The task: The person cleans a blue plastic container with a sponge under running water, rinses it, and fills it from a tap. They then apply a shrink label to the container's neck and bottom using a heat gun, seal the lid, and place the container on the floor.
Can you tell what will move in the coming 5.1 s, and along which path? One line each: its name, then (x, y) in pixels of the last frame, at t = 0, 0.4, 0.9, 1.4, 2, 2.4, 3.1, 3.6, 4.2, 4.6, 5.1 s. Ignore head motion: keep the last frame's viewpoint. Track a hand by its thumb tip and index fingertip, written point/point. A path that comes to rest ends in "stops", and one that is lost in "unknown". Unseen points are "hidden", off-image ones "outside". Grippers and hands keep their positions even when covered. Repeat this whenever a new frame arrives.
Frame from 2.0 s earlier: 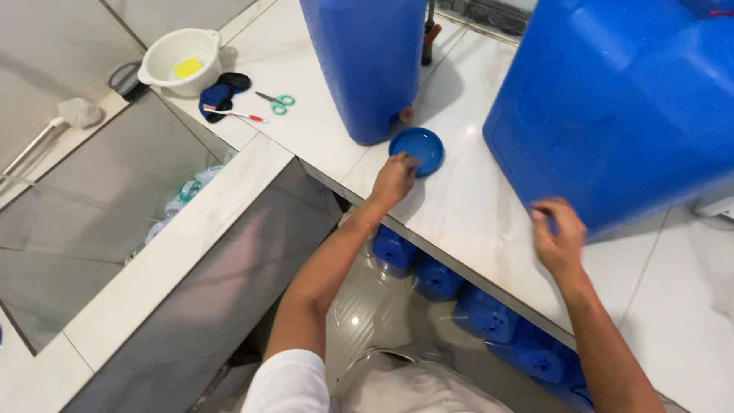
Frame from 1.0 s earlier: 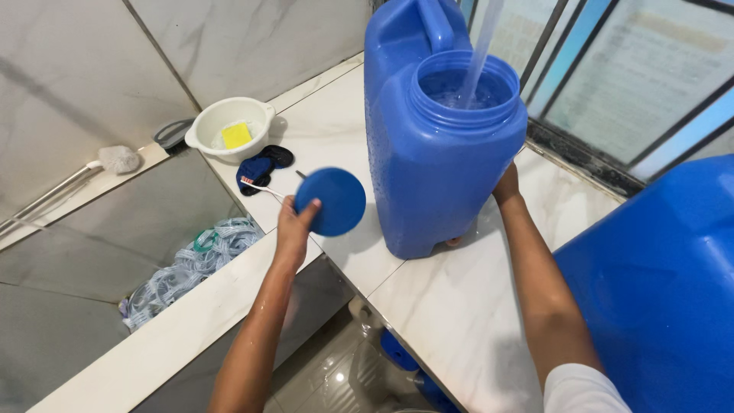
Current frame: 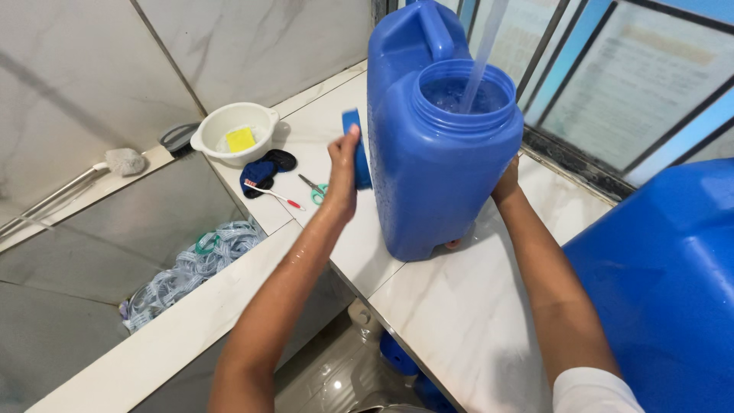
teal-blue round screw lid: (357, 149) (375, 56) (414, 49) (418, 44) (421, 44) (423, 41) (417, 40) (416, 42) (418, 42) (430, 44) (477, 94)
left hand: (354, 130)/(353, 139) (366, 45)/(366, 43) (412, 42)/(391, 24) (417, 37)/(396, 22) (419, 37)/(400, 21) (421, 33)/(402, 19) (415, 35)/(397, 20) (414, 37)/(396, 23) (417, 38)/(396, 21) (434, 39)/(404, 20) (502, 115)/(477, 68)
right hand: (475, 139)/(469, 129) (459, 151)/(472, 120) (475, 172)/(486, 141) (475, 188)/(498, 150) (468, 142)/(467, 128) (487, 131)/(475, 121) (481, 166)/(485, 152) (467, 178)/(487, 141) (490, 187)/(505, 153) (496, 179)/(515, 161) (494, 68)/(463, 55)

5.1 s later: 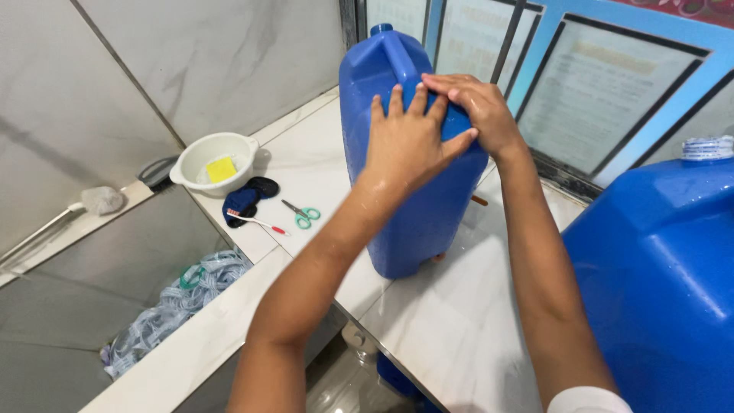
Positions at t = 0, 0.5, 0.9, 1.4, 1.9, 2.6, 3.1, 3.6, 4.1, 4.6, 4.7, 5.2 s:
left hand: (470, 133)/(443, 91) (451, 121)/(436, 91) (437, 154)/(445, 100) (385, 80)/(352, 68) (226, 200)/(218, 188) outside (15, 251)/(40, 251) (30, 277)/(35, 266) outside (3, 290)/outside (12, 288)/(10, 275) (37, 263)/(44, 264)
right hand: (458, 90)/(429, 80) (450, 81)/(437, 77) (471, 102)/(470, 86) (502, 70)/(488, 86) (278, 202)/(269, 193) outside outside (48, 270)/(33, 269) (58, 286)/(41, 287) (52, 278)/(33, 280) (40, 275)/(23, 276) outside

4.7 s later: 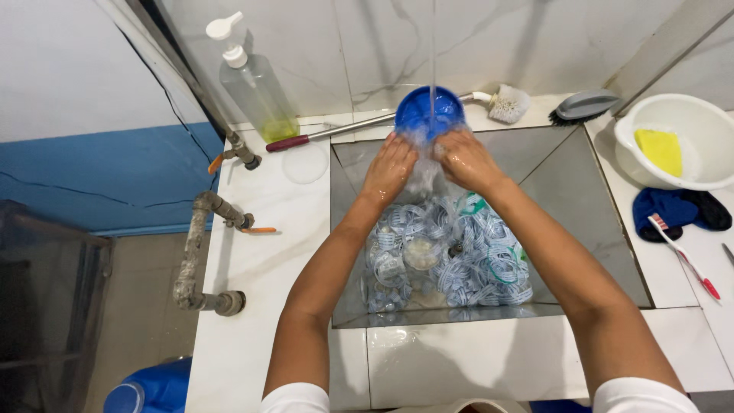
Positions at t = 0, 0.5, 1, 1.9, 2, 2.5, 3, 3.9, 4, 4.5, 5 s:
bright blue round screw lid: (430, 114) (431, 156) (433, 127) (516, 260) (524, 266) outside outside outside outside outside hidden
left hand: (415, 158)/(422, 146) (436, 142)/(435, 145) (318, 137)/(302, 116) (486, 226)/(480, 207) (505, 227)/(500, 208) outside outside outside outside outside outside
right hand: (440, 160)/(426, 151) (419, 107)/(410, 115) (427, 165)/(420, 160) (515, 225)/(510, 211) (560, 258)/(577, 240) outside outside outside outside unknown

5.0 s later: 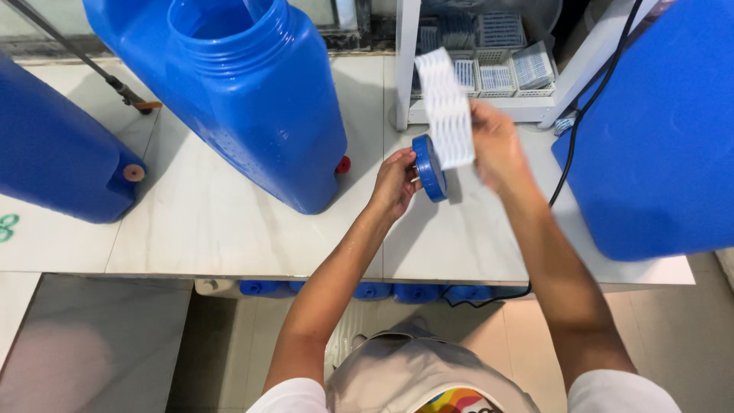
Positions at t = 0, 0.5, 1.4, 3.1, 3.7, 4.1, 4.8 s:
bright blue round screw lid: (430, 168) (425, 172) (399, 164) (406, 153) (391, 140) (398, 141) (404, 129)
large printed shrink band: (445, 109) (431, 167) (393, 159) (399, 152) (398, 137) (406, 138) (410, 124)
red and black heat gun: hidden hidden hidden hidden hidden outside (527, 225)
left hand: (411, 154)/(423, 151) (415, 152)/(426, 153) (368, 157)/(375, 156) (393, 151)/(398, 154) (387, 124)/(395, 127) (395, 124)/(399, 126) (400, 111)/(400, 114)
right hand: (454, 126)/(453, 106) (443, 163)/(437, 152) (430, 148)/(423, 137) (446, 110)/(443, 90) unknown

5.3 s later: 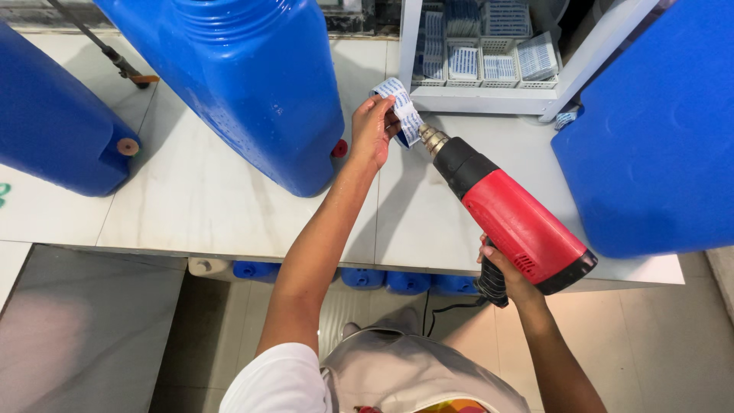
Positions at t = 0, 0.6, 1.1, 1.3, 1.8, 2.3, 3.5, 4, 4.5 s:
bright blue round screw lid: (397, 114) (405, 110) (413, 108) (412, 110) (418, 125) (418, 118) (396, 116) (406, 153) (391, 167)
large printed shrink band: (401, 110) (405, 110) (408, 117) (405, 115) (409, 124) (408, 119) (402, 114) (406, 153) (391, 168)
red and black heat gun: (515, 219) (518, 226) (542, 228) (552, 221) (556, 189) (537, 196) (538, 224) (524, 217) (543, 174)
left hand: (392, 98)/(391, 99) (382, 91)/(390, 90) (371, 99)/(379, 99) (371, 104)/(377, 101) (382, 119)/(388, 111) (378, 107)/(395, 105) (414, 118)/(404, 106) (404, 187)/(416, 177) (423, 167)/(423, 163)
right hand: (484, 248)/(486, 236) (489, 253)/(493, 239) (515, 262)/(508, 248) (529, 256)/(516, 244) (541, 227)/(522, 220) (523, 238)/(510, 226) (511, 255)/(512, 246) (508, 247)/(505, 245) (513, 202)/(513, 200)

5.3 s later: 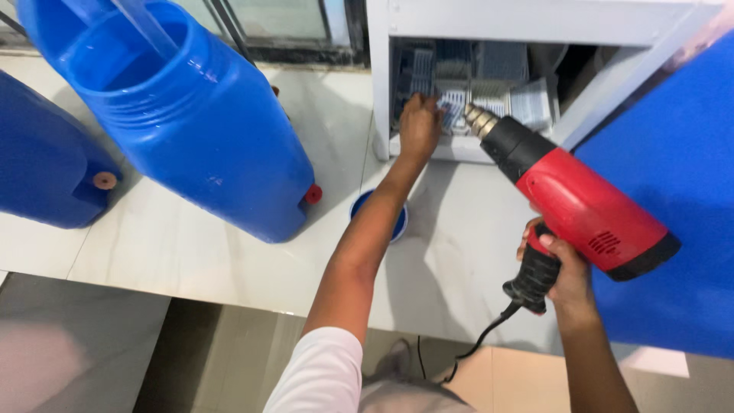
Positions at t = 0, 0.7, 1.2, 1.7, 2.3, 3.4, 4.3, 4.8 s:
red and black heat gun: (577, 201) (577, 201) (476, 189) (454, 202) (449, 201) (454, 193) (456, 190) (439, 193)
small printed shrink sleeve: hidden (437, 117) (355, 184) (334, 203) (319, 194) (319, 182) (321, 190) (313, 194)
left hand: (442, 113)/(442, 97) (434, 120)/(438, 108) (352, 198)/(356, 184) (328, 203)/(323, 200) (338, 207)/(326, 201) (334, 193)/(335, 187) (341, 192)/(334, 187) (336, 211)/(316, 194)
right hand: (547, 240)/(534, 223) (548, 242)/(535, 211) (466, 228)/(451, 205) (446, 243)/(434, 220) (440, 240)/(427, 218) (448, 233)/(433, 212) (454, 223)/(437, 224) (435, 230)/(427, 226)

